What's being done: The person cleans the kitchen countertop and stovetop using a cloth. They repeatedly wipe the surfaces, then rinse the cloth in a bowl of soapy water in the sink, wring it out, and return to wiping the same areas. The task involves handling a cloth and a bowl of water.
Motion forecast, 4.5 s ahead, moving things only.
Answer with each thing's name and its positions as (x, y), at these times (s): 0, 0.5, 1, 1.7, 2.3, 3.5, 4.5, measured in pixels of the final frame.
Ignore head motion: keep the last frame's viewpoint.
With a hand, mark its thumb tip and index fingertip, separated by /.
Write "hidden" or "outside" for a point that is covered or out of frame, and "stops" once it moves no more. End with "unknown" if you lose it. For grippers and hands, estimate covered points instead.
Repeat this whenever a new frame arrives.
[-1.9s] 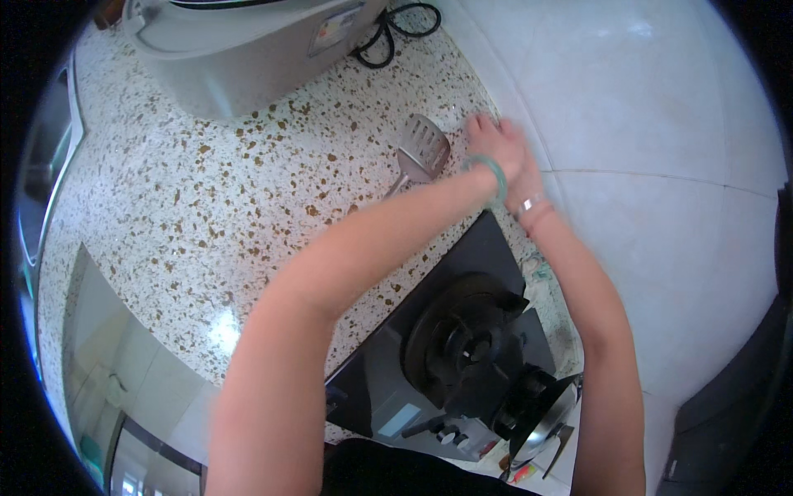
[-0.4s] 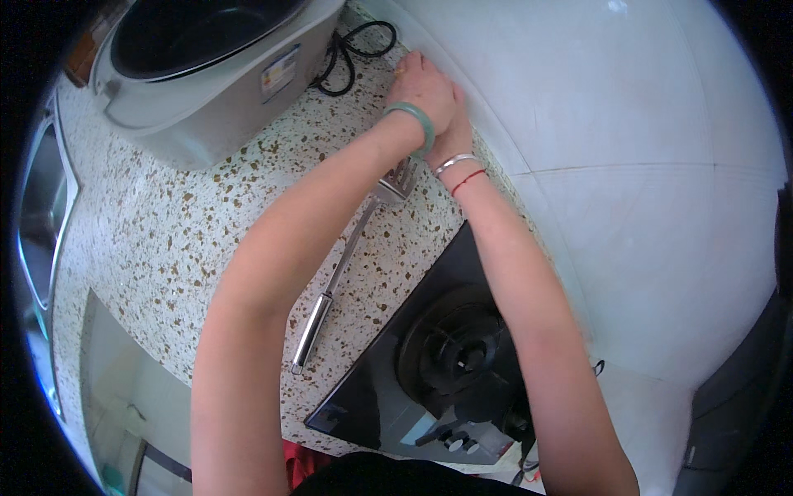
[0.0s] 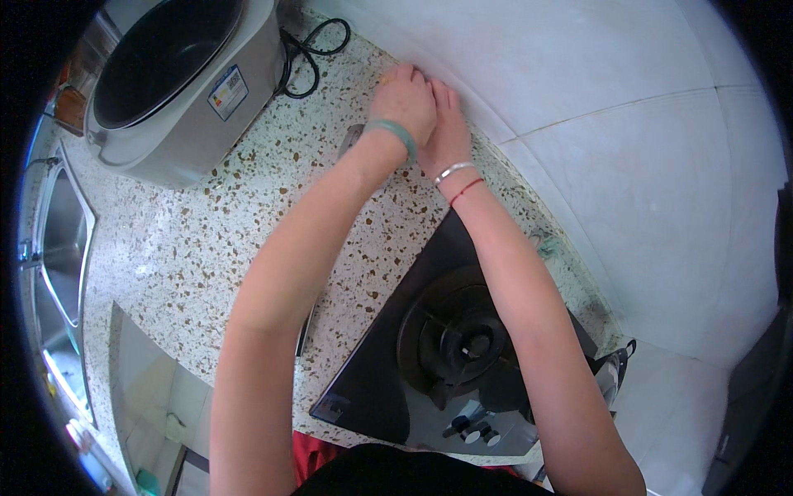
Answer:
green and white cloth: hidden hidden (529, 255) (555, 230) (544, 223) (424, 87) (479, 175)
left hand: (424, 86)/(414, 79) (519, 182)/(506, 170) (517, 220)/(518, 212) (542, 258)/(552, 232) (527, 236)/(539, 211) (417, 136)/(415, 98) (483, 190)/(472, 145)
right hand: (411, 116)/(418, 82) (497, 191)/(508, 170) (536, 243)/(538, 230) (558, 262)/(555, 243) (541, 243)/(542, 224) (427, 130)/(426, 94) (493, 170)/(486, 159)

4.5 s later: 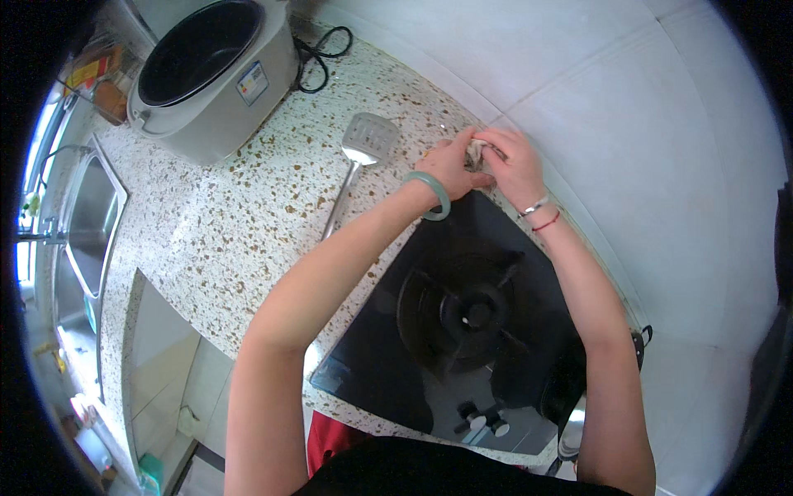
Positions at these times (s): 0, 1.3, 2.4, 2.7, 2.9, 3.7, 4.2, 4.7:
green and white cloth: (476, 154) (549, 242) (504, 197) (477, 168) (455, 148) (481, 138) (575, 250) (568, 240)
left hand: (481, 168)/(470, 129) (533, 248)/(544, 237) (490, 201)/(508, 180) (465, 176)/(481, 154) (446, 160)/(462, 138) (455, 146)/(458, 128) (562, 265)/(567, 250) (561, 264)/(573, 248)
right hand: (487, 147)/(480, 137) (554, 266)/(555, 243) (515, 205)/(516, 188) (487, 178)/(490, 170) (466, 162)/(470, 154) (500, 153)/(500, 140) (584, 284)/(580, 268) (561, 267)/(560, 255)

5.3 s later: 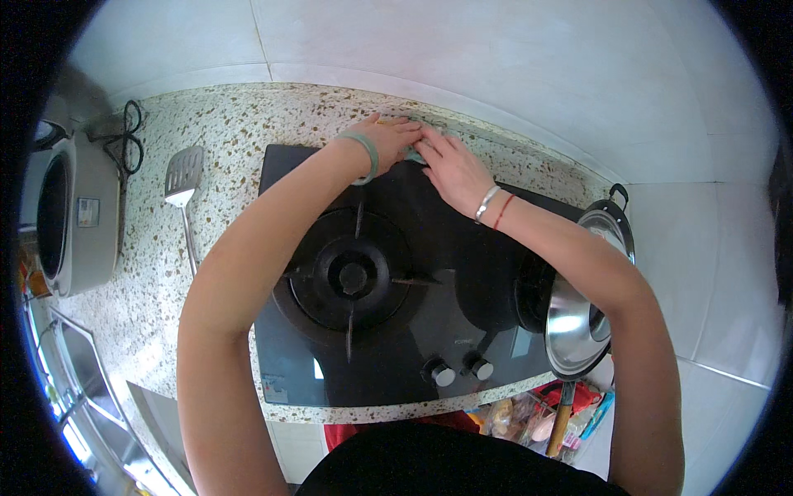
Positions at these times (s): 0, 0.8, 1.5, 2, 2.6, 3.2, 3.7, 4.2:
green and white cloth: (415, 149) (382, 135) (273, 117) (199, 112) (188, 121) (177, 115) (167, 115) (198, 109)
left hand: (402, 155)/(422, 133) (365, 148)/(386, 123) (261, 137)/(282, 105) (191, 140)/(206, 104) (194, 204)/(183, 165) (201, 141)/(188, 114) (178, 135)/(163, 114) (211, 134)/(206, 115)
right hand: (433, 168)/(429, 147) (412, 158)/(386, 138) (301, 138)/(281, 122) (217, 130)/(209, 121) (210, 118)/(195, 120) (216, 128)/(198, 118) (185, 132)/(173, 125) (237, 134)/(214, 130)

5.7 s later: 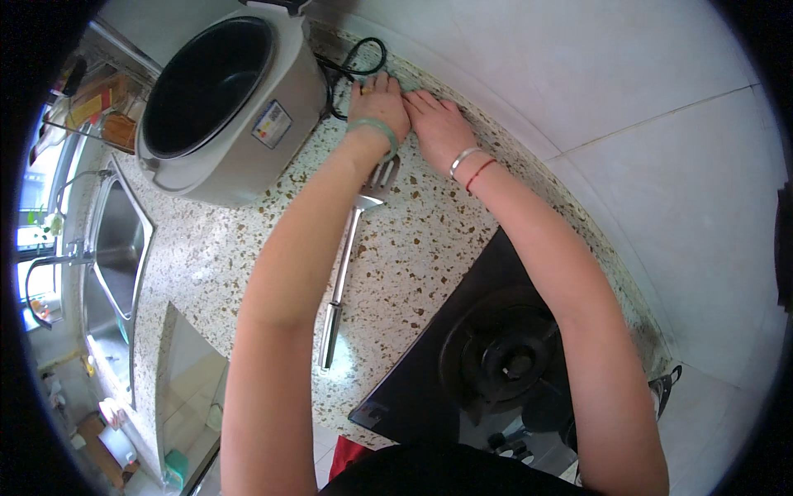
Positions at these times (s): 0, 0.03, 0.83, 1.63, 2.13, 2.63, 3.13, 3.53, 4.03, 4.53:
green and white cloth: (401, 88) (402, 84) (494, 124) (429, 69) (469, 102) (522, 143) (576, 199) (609, 241) (628, 275) (619, 297)
left hand: (396, 106)/(389, 82) (395, 103)/(389, 80) (486, 136)/(479, 126) (411, 94)/(413, 62) (449, 124)/(453, 89) (495, 162)/(505, 128) (549, 216)/(561, 187) (584, 257)/(593, 231) (610, 290)/(618, 271) (601, 306)/(614, 295)
right hand: (422, 122)/(405, 101) (420, 120)/(404, 101) (510, 157)/(504, 147) (438, 103)/(434, 88) (486, 139)/(478, 120) (537, 183)/(529, 159) (581, 232)/(577, 211) (604, 268)/(606, 248) (616, 295)/(623, 278) (604, 300)/(616, 291)

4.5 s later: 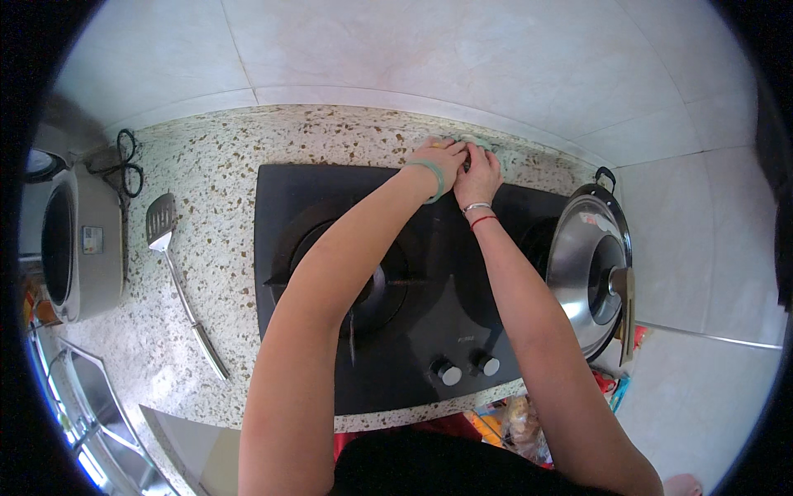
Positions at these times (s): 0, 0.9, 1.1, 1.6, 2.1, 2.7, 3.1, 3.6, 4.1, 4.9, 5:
green and white cloth: (472, 149) (359, 137) (327, 131) (235, 135) (217, 174) (220, 239) (228, 291) (233, 341) (246, 377) (169, 487) (164, 492)
left hand: (454, 171)/(465, 152) (332, 154)/(354, 135) (304, 155)/(326, 133) (232, 177)/(240, 147) (227, 234)/(217, 202) (250, 301)/(230, 269) (264, 339)/(243, 314) (278, 382)/(250, 361) (256, 399)/(248, 387) (158, 487)/(154, 477) (156, 492)/(151, 483)
right hand: (460, 163)/(467, 146) (366, 152)/(355, 131) (339, 149)/(325, 131) (249, 157)/(235, 144) (222, 205)/(210, 199) (228, 270)/(220, 268) (239, 322)/(234, 322) (250, 367)/(249, 369) (257, 405)/(252, 407) (167, 488)/(159, 484) (157, 490)/(152, 488)

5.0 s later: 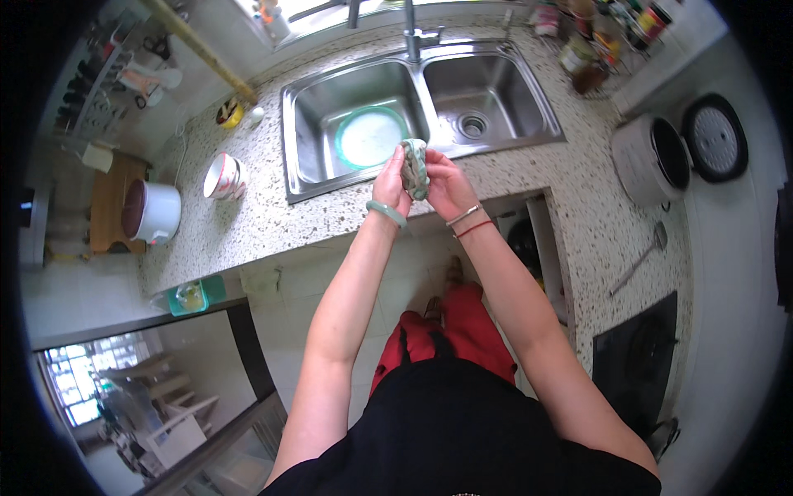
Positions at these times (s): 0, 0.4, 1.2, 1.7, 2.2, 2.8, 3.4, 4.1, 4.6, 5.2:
green and white cloth: (414, 170) (375, 150) (373, 153) (361, 135) (375, 155) (366, 148) (372, 154) (360, 141) (369, 156) (368, 149)
left hand: (395, 148)/(413, 147) (354, 137)/(349, 143) (374, 156)/(363, 151) (358, 125)/(372, 133) (360, 143)/(372, 149) (360, 139)/(371, 144) (359, 143)/(370, 147) (360, 133)/(370, 136) (361, 142)/(370, 146) (357, 143)/(365, 147)
right hand: (428, 163)/(424, 151) (385, 139)/(384, 132) (386, 161)/(386, 152) (340, 147)/(349, 140) (367, 137)/(375, 141) (354, 153)/(361, 150) (364, 136)/(371, 142) (339, 153)/(349, 151) (363, 135)/(371, 141) (360, 151)/(368, 152)

